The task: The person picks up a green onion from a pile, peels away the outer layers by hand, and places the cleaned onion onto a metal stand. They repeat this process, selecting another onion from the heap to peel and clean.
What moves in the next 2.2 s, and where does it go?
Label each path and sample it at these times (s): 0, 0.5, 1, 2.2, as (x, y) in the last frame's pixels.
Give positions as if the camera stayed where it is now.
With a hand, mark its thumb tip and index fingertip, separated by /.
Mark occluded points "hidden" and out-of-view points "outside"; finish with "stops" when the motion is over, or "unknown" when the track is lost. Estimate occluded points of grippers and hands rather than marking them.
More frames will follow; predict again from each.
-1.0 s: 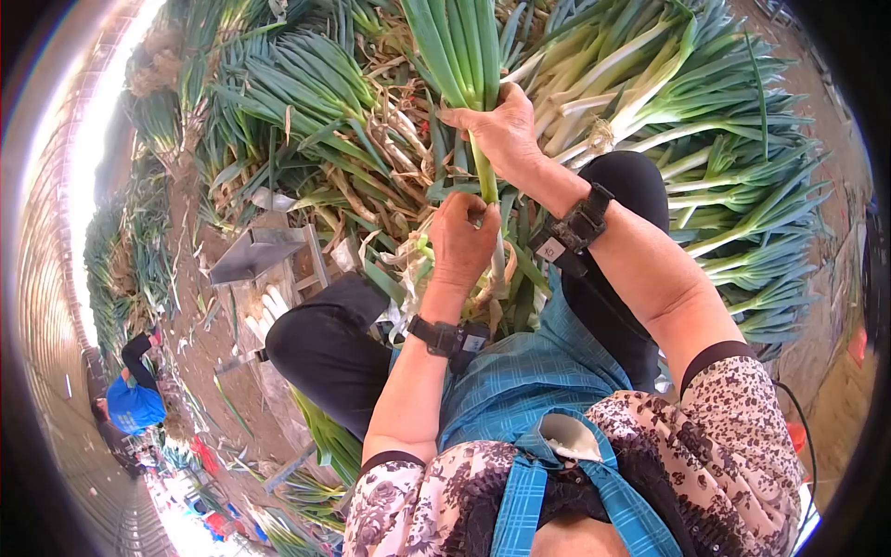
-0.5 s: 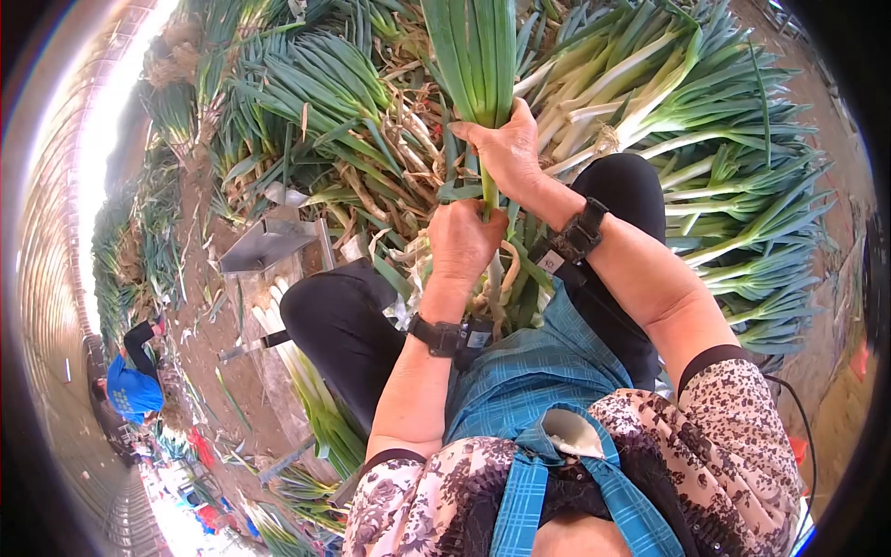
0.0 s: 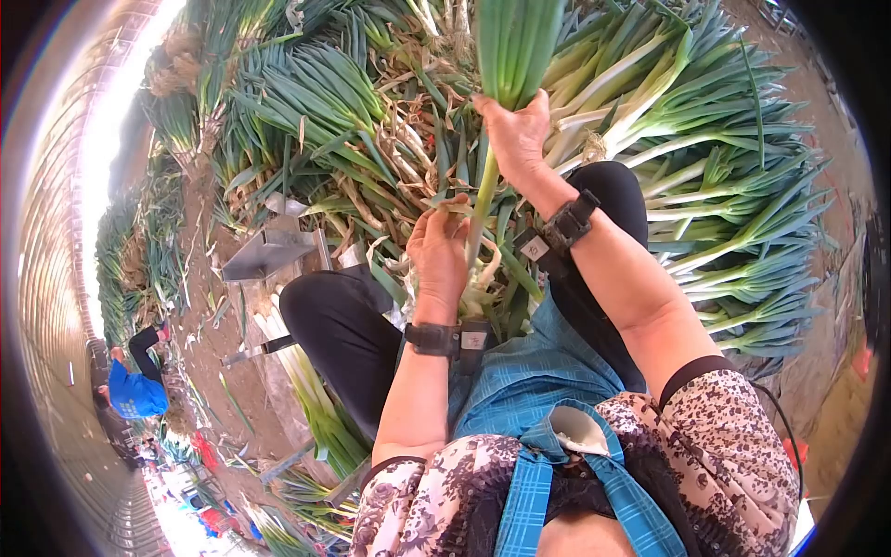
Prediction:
long green onion: (496, 150) (528, 141) (530, 149) (585, 130)
left hand: (441, 206)/(445, 202) (458, 291)/(445, 287) (492, 277)/(482, 281) (423, 342)/(413, 356)
right hand: (481, 95)/(508, 90) (515, 58)/(538, 59) (498, 61)/(525, 65) (630, 38)/(585, 41)

